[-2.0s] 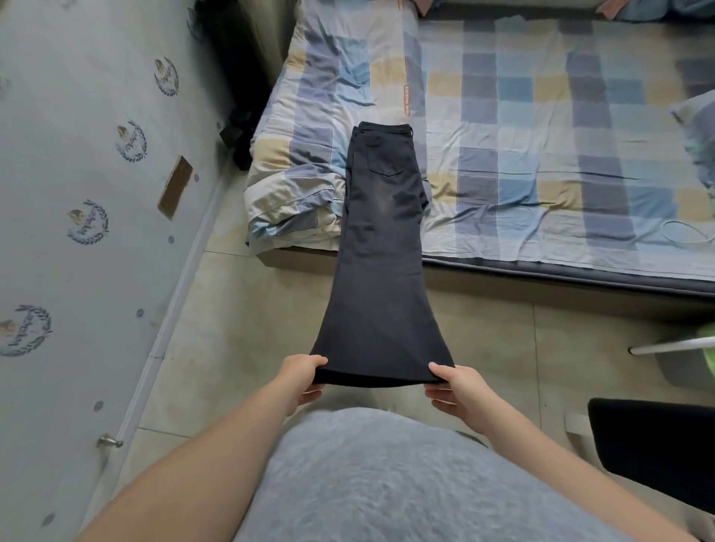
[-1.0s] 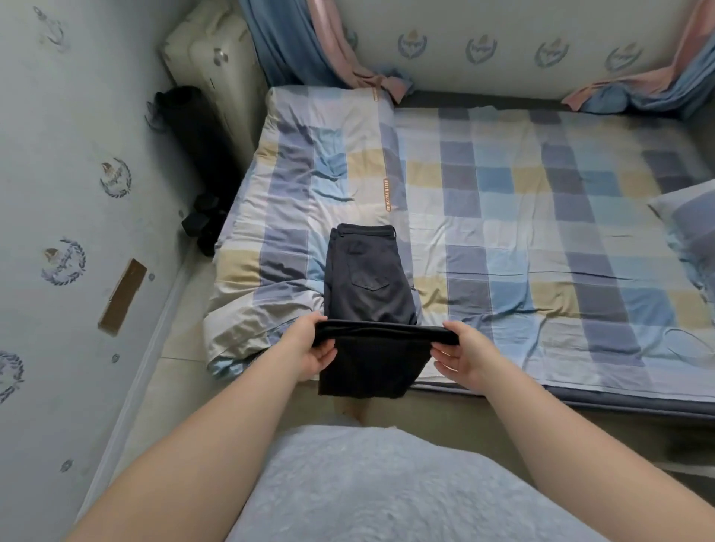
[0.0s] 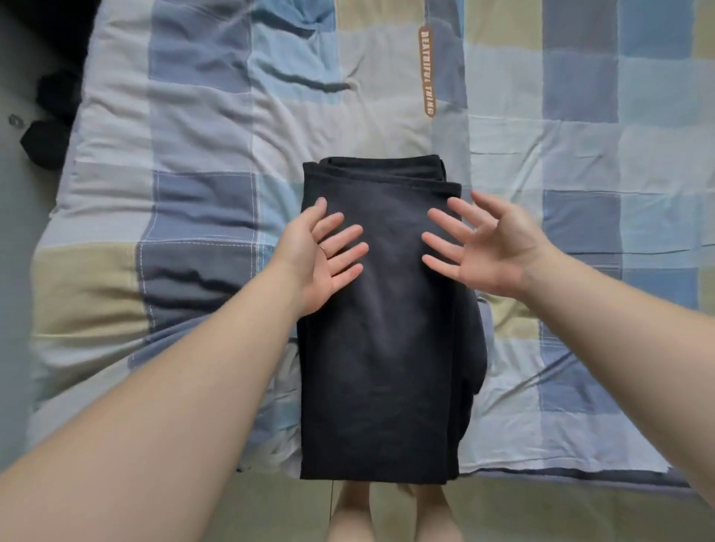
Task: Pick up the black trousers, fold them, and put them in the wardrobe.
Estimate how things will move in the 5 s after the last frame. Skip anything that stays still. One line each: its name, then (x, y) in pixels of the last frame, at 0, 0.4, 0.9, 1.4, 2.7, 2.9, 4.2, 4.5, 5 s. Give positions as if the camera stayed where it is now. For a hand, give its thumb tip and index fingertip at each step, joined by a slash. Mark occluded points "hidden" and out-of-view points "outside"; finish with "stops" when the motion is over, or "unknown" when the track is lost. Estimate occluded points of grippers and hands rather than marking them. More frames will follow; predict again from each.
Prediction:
black trousers: (385, 324) (385, 324) (389, 347) (397, 363) (399, 241) (387, 245) (419, 356) outside outside
left hand: (328, 203)/(348, 218) (348, 392)/(357, 394) (328, 475)/(312, 477) (334, 483)/(322, 488) (346, 164)/(337, 167) (364, 243)/(342, 204) (374, 335)/(329, 331) outside/(339, 520) outside
right hand: (465, 196)/(445, 202) (468, 366)/(446, 365) (446, 480)/(450, 468) (451, 489)/(452, 486) (453, 171)/(446, 169) (414, 241)/(422, 209) (464, 357)/(459, 375) outside outside

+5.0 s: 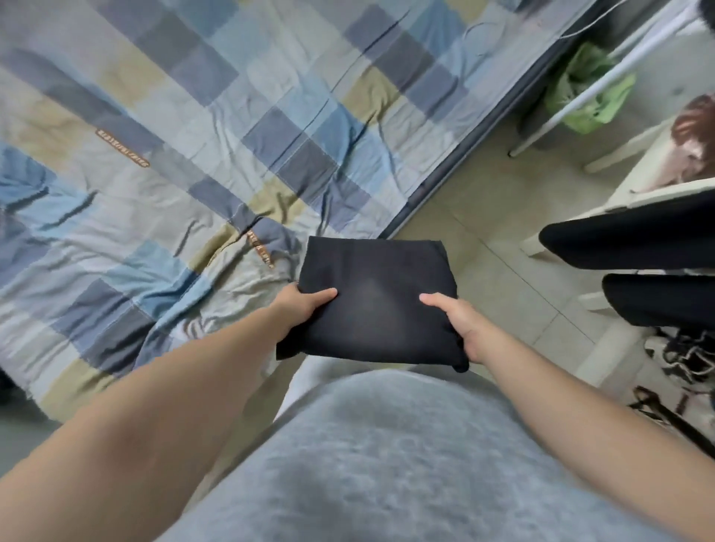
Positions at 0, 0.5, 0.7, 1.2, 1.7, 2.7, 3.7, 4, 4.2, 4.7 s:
black trousers: (375, 302) (659, 366) outside outside outside outside outside outside stops
left hand: (341, 290)/(322, 292) (627, 331)/(576, 315) outside/(687, 343) outside outside outside outside outside outside outside
right hand: (415, 295)/(421, 300) outside/(708, 387) outside outside outside outside outside outside outside outside

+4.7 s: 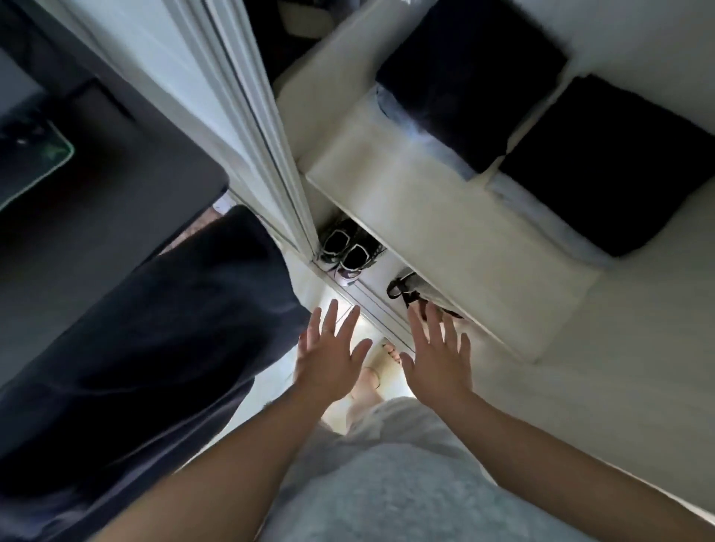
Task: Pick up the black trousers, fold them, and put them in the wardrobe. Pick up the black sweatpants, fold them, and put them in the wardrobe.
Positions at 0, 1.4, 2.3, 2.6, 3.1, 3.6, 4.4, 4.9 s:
black drawstring sweatpants: (145, 358) (146, 371) outside outside hidden hidden outside outside
left hand: (366, 337)/(354, 304) outside outside unknown
right hand: (403, 348)/(420, 303) outside/(89, 464) outside unknown

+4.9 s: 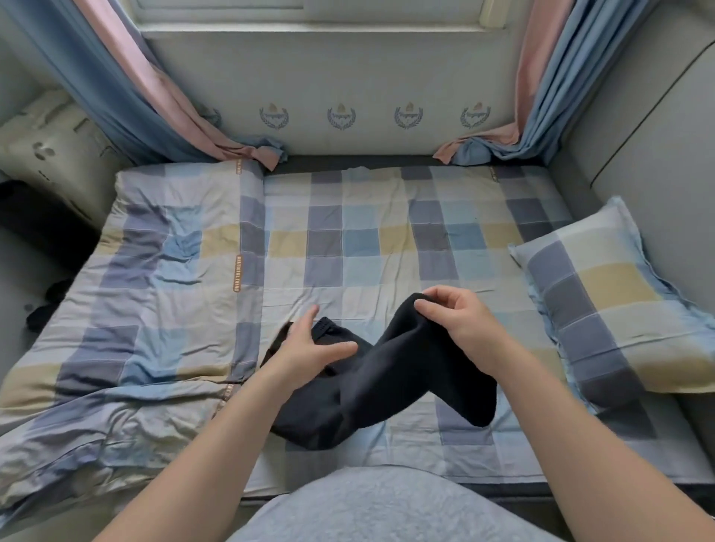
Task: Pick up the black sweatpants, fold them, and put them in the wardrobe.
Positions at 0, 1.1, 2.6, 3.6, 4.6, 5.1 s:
black drawstring sweatpants: (385, 374) (354, 329) (370, 384) (411, 366) (362, 341) (403, 355)
left hand: (359, 343)/(320, 302) (347, 244)/(358, 257) (377, 285)/(393, 292) (412, 386)/(402, 340) (349, 263)/(364, 261) (427, 388)/(402, 349)
right hand: (414, 303)/(410, 310) (374, 352)/(391, 304) (399, 346)/(399, 315) (410, 292)/(409, 300) (390, 336)/(383, 331) (421, 288)/(411, 287)

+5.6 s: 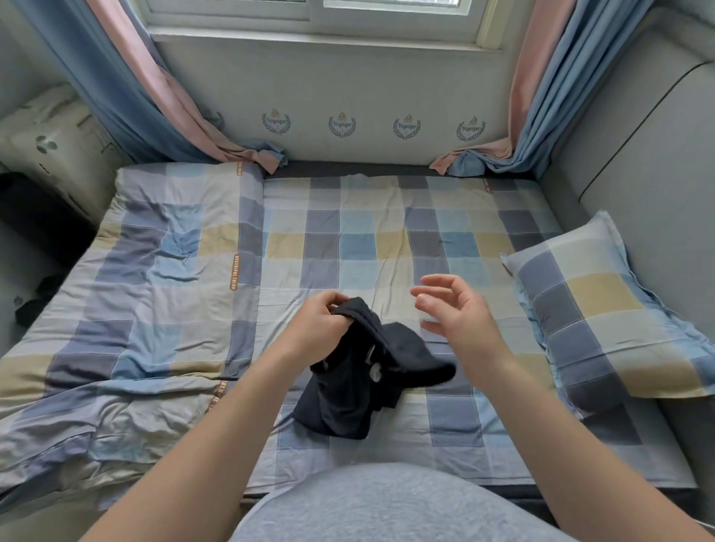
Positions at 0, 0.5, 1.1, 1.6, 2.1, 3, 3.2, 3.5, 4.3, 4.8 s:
black drawstring sweatpants: (360, 374) (353, 393) (352, 397) (339, 398) (339, 400) (353, 127) (351, 26) outside outside outside
left hand: (349, 315)/(358, 311) (349, 324)/(363, 305) (249, 408)/(262, 399) (258, 387)/(258, 375) (257, 392)/(249, 397) outside outside unknown
right hand: (419, 296)/(420, 283) (380, 350)/(374, 353) (459, 376)/(445, 365) (436, 372)/(436, 355) (427, 359)/(438, 370) outside outside unknown

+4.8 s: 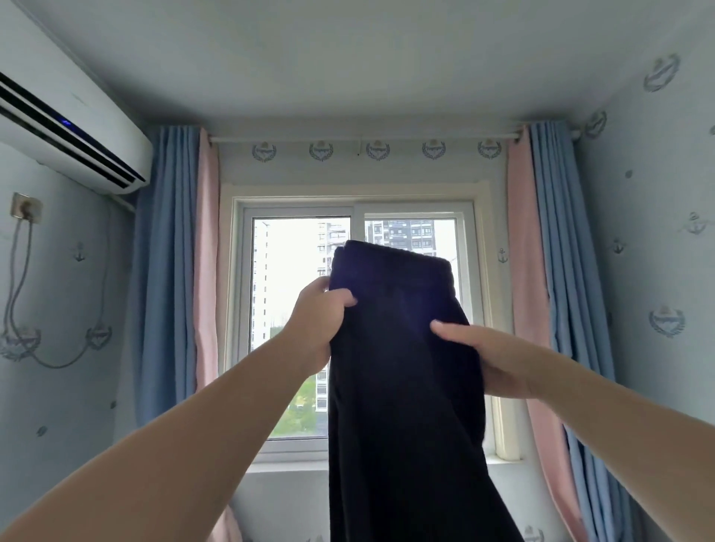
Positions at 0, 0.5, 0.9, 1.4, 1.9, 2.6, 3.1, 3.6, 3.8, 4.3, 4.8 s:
black drawstring sweatpants: (404, 408) (296, 446) outside outside outside outside outside outside outside outside outside
left hand: (350, 307)/(362, 290) (203, 309)/(215, 308) (13, 310)/(41, 314) outside outside outside outside unknown
right hand: (429, 331)/(412, 345) (317, 336)/(326, 334) (243, 349)/(263, 340) unknown

